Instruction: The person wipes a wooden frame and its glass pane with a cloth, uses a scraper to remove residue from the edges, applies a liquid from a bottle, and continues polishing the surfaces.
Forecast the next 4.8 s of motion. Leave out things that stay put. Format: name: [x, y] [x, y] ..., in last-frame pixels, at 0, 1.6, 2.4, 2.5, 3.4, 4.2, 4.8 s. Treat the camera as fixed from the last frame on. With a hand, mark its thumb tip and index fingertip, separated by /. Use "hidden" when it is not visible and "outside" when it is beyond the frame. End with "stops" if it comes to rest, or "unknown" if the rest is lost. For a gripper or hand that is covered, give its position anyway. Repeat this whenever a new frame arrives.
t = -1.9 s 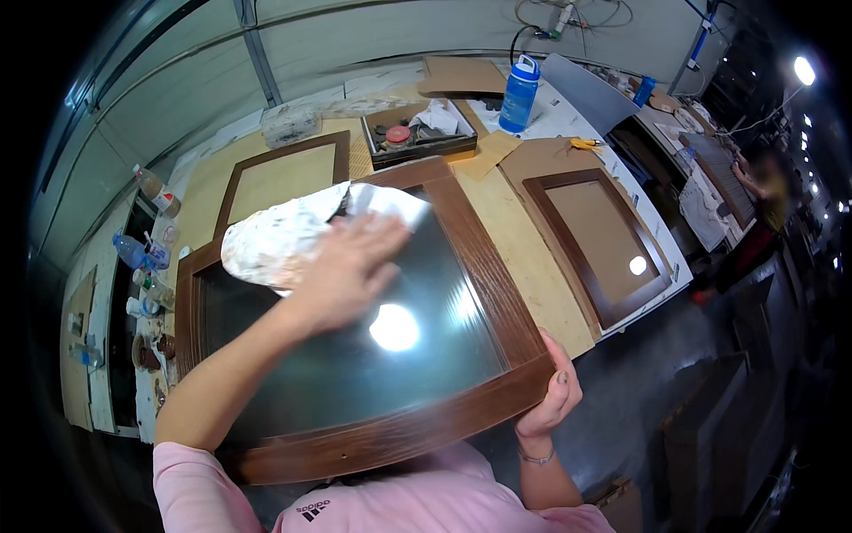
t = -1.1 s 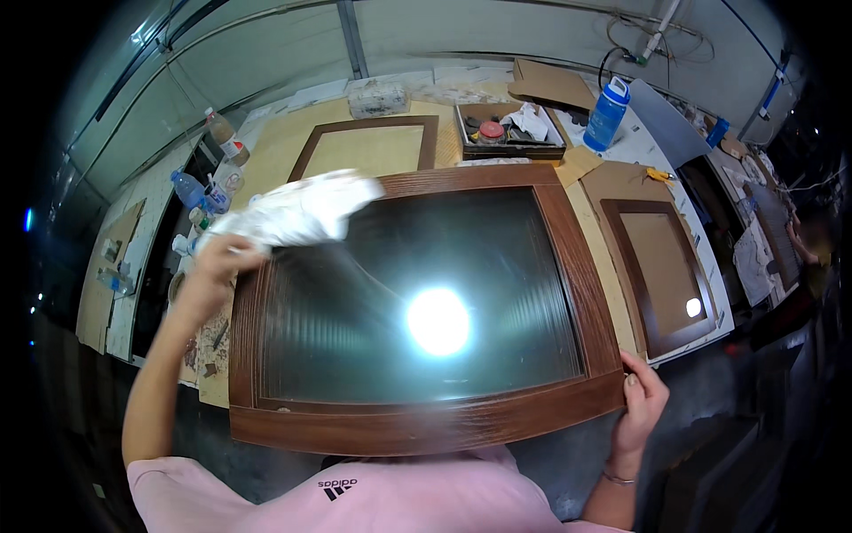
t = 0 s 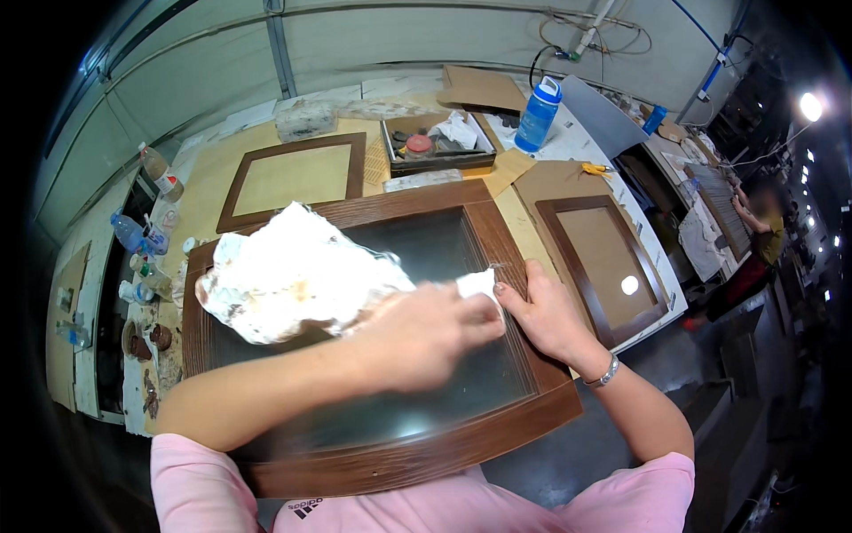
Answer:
stained white cloth: [304, 277] [187, 267] [246, 413] [245, 420] [243, 368] [297, 434] [337, 471]
wooden frame with glass pane: [373, 340] [341, 348] [345, 343] [346, 345] [361, 339] [411, 307] [384, 318]
left hand: [445, 327]/[488, 315] [198, 304]/[216, 288] [269, 448]/[305, 432] [340, 449]/[389, 436] [351, 418]/[416, 406] [275, 461]/[292, 436] [309, 454]/[314, 432]
right hand: [498, 286]/[525, 280] [496, 282]/[527, 278] [512, 275]/[537, 278] [505, 275]/[528, 271] [499, 282]/[519, 271] [492, 301]/[503, 284] [483, 246]/[484, 247]

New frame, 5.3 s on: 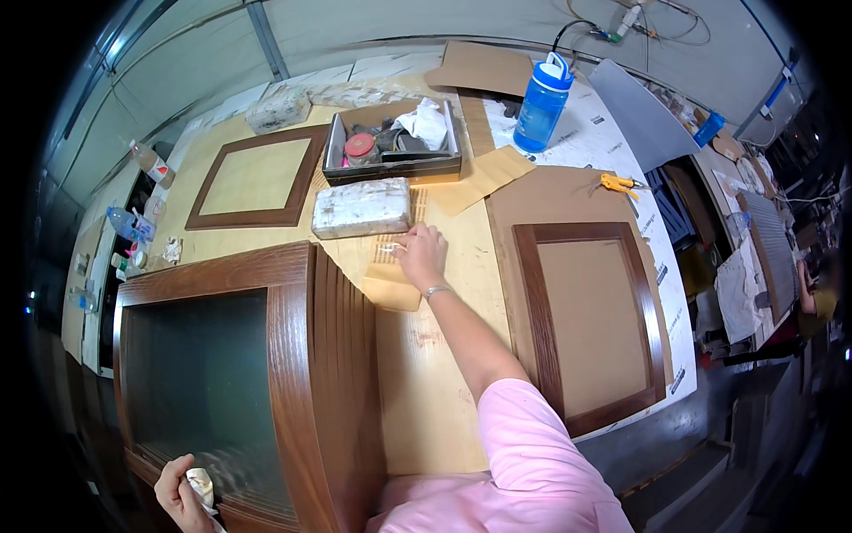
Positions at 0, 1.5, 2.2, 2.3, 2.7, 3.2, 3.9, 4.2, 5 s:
stained white cloth: [201, 490] [204, 492] [205, 493] [206, 493] [207, 494] [211, 490] [143, 493] [131, 474] [133, 461]
small clear sticker: hidden hidden hidden hidden [384, 257] [241, 297] [91, 362] [93, 354] [99, 342]
left hand: [181, 477]/[187, 461] [187, 483]/[192, 461] [188, 485]/[193, 462] [188, 485]/[194, 462] [189, 486]/[192, 462] [207, 494]/[204, 472] [141, 481]/[140, 479] [130, 464]/[130, 459] [132, 450]/[131, 442]
right hand: [394, 252]/[395, 242] [399, 241]/[400, 243] [400, 241]/[400, 243] [401, 241]/[400, 244] [401, 256]/[403, 260] [363, 256]/[373, 240] [135, 329]/[127, 311] [138, 323]/[131, 307] [150, 325]/[142, 308]

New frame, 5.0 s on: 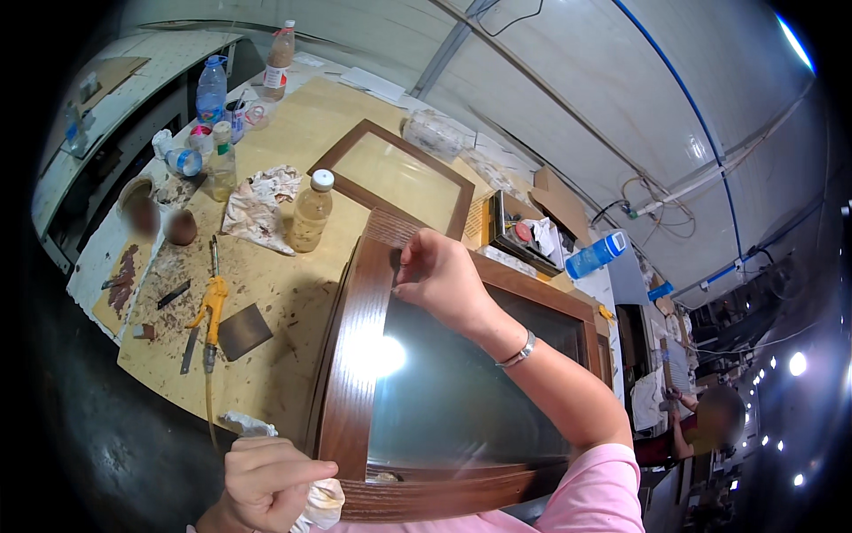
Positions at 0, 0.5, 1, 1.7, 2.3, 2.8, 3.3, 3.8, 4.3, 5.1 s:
stained white cloth: [319, 504] [329, 503] [338, 506] [340, 499] [333, 496] [297, 477] [305, 228] [365, 280] [325, 307] [332, 275]
wooden frame with glass pane: [473, 373] [473, 373] [473, 373] [473, 373] [473, 373] [473, 373] [476, 372] [477, 373] [482, 371] [590, 301]
small clear sticker: [394, 282] [400, 278] [395, 278] [401, 279] [406, 286] [413, 288] hidden hidden hidden hidden
left hand: [306, 480]/[328, 466] [315, 483]/[340, 470] [321, 488]/[351, 477] [320, 481]/[352, 470] [314, 470]/[338, 464] [282, 437]/[300, 418] [382, 237]/[380, 231] [410, 244]/[408, 235] [381, 250]/[355, 242] [448, 134]/[384, 141]
right hand: [401, 290]/[410, 266] [398, 289]/[413, 268] [404, 269]/[412, 265] [412, 253]/[425, 258] [416, 272]/[434, 274] [580, 343]/[599, 332] [576, 348]/[582, 355] [575, 349]/[582, 355] [582, 352]/[577, 355] [687, 334]/[685, 322]

